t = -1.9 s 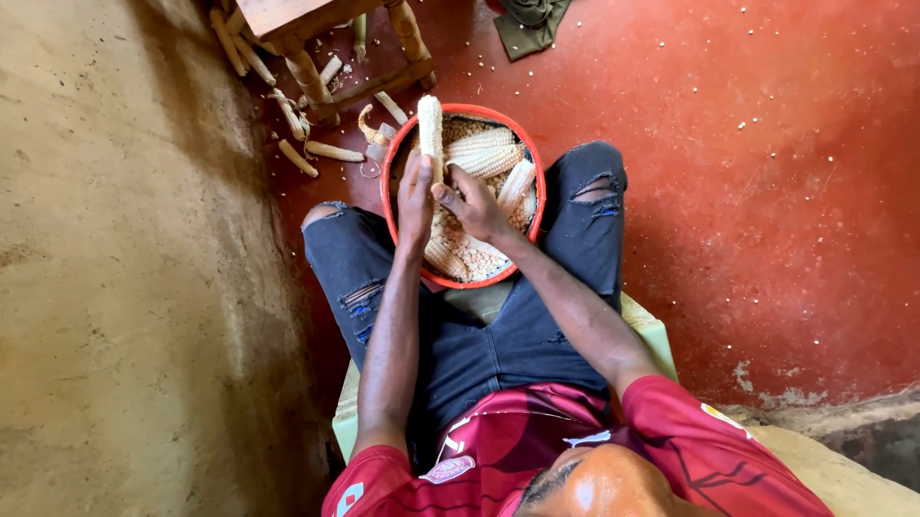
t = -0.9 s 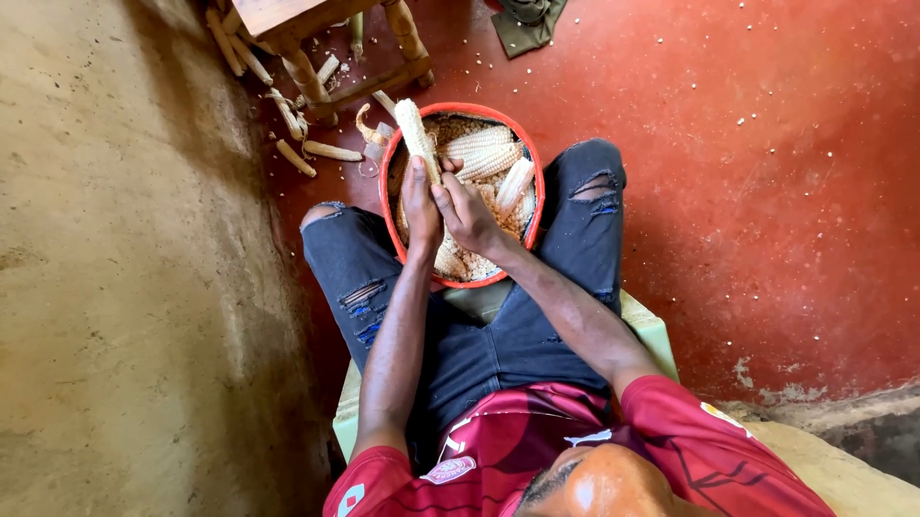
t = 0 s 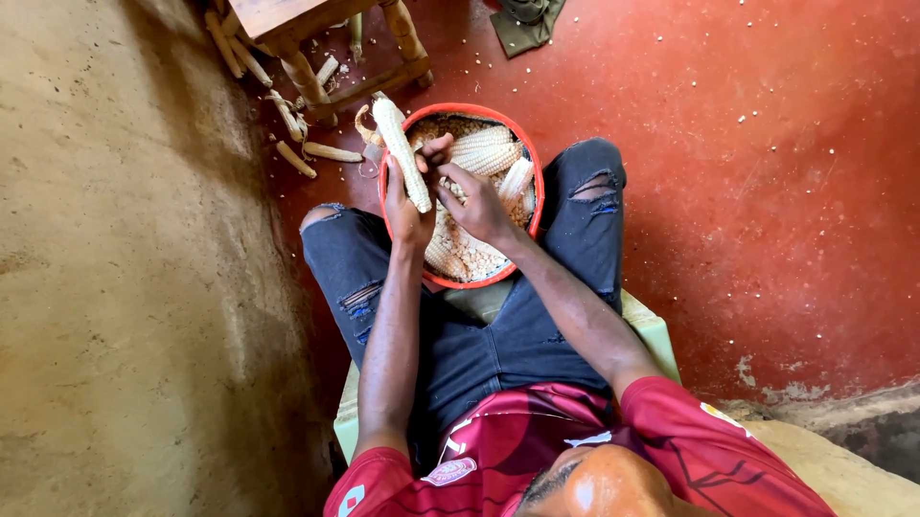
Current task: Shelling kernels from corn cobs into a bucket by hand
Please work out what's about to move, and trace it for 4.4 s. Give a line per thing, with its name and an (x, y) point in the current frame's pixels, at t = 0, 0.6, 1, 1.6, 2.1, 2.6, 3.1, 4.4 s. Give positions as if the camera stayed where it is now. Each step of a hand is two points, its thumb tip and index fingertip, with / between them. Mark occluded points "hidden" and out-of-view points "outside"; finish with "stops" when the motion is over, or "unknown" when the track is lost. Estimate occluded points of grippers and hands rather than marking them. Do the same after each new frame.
shelled white corn cob: (401, 152) (408, 155) (400, 154) (267, 160) hidden hidden hidden hidden
full ear of white corn: (490, 158) (490, 158) (490, 158) (490, 158) (490, 158) (490, 158) (484, 171) (427, 193)
left hand: (386, 156)/(425, 169) (393, 158)/(433, 172) (384, 159)/(422, 171) (258, 174)/(304, 166) (343, 246)/(341, 258) (201, 85)/(211, 81) (446, 187)/(427, 145) (402, 154)/(424, 146)
right hand: (430, 188)/(426, 176) (443, 179)/(440, 175) (447, 181)/(447, 183) (446, 177)/(443, 180) (439, 183)/(438, 182) (434, 185)/(429, 185) (453, 178)/(452, 160) (439, 218)/(437, 207)

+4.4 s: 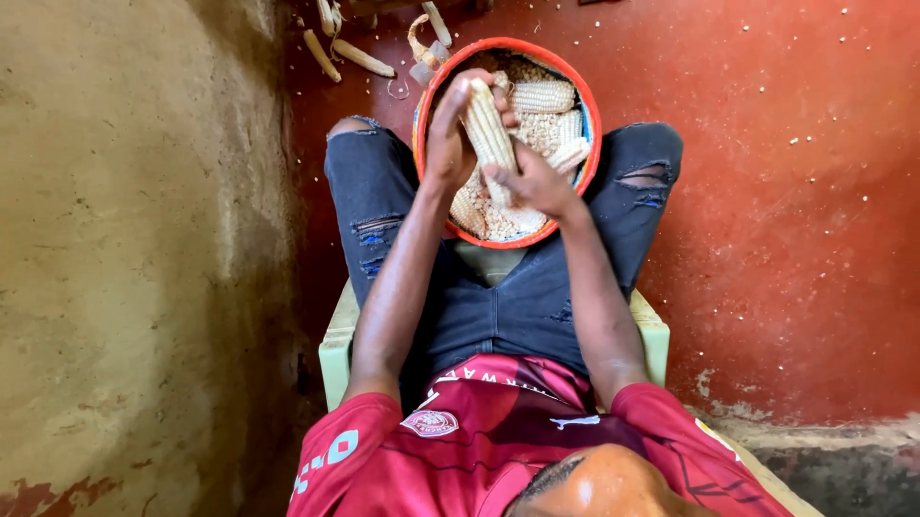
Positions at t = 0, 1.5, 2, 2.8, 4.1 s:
full ear of white corn: (490, 141) (485, 177) (485, 176) (490, 170) (499, 182)
left hand: (469, 86)/(494, 83) (478, 105)/(491, 112) (478, 103)/(486, 106) (470, 111)/(491, 101) (497, 114)/(515, 85)
right hand: (485, 169)/(482, 156) (467, 195)/(471, 183) (497, 168)/(502, 151) (500, 135)/(514, 122) (496, 139)/(495, 107)

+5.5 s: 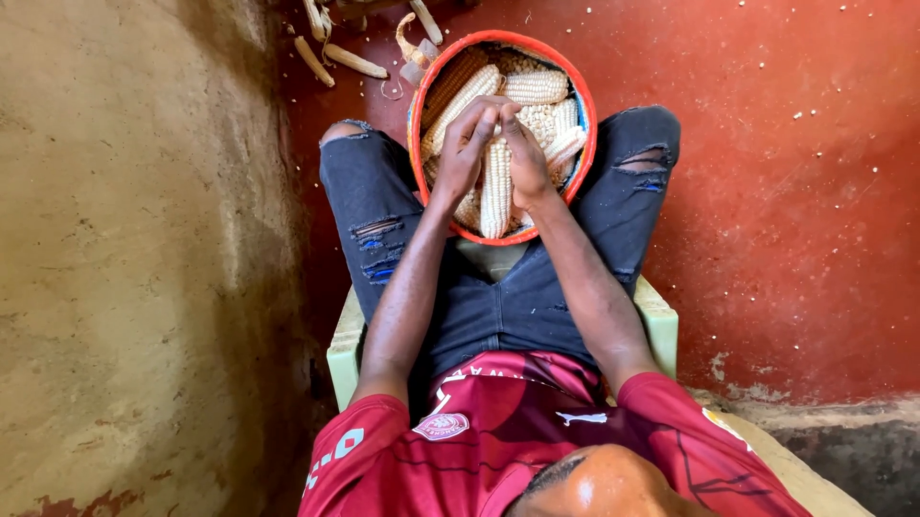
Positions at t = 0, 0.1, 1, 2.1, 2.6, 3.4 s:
left hand: (494, 107)/(515, 119) (490, 105)/(510, 124) (471, 100)/(497, 111) (462, 100)/(478, 125) (464, 101)/(487, 120) (472, 100)/(490, 118)
right hand: (511, 117)/(478, 111) (506, 113)/(468, 104) (489, 124)/(486, 104) (484, 131)/(473, 120) (488, 134)/(482, 110) (479, 130)/(476, 103)

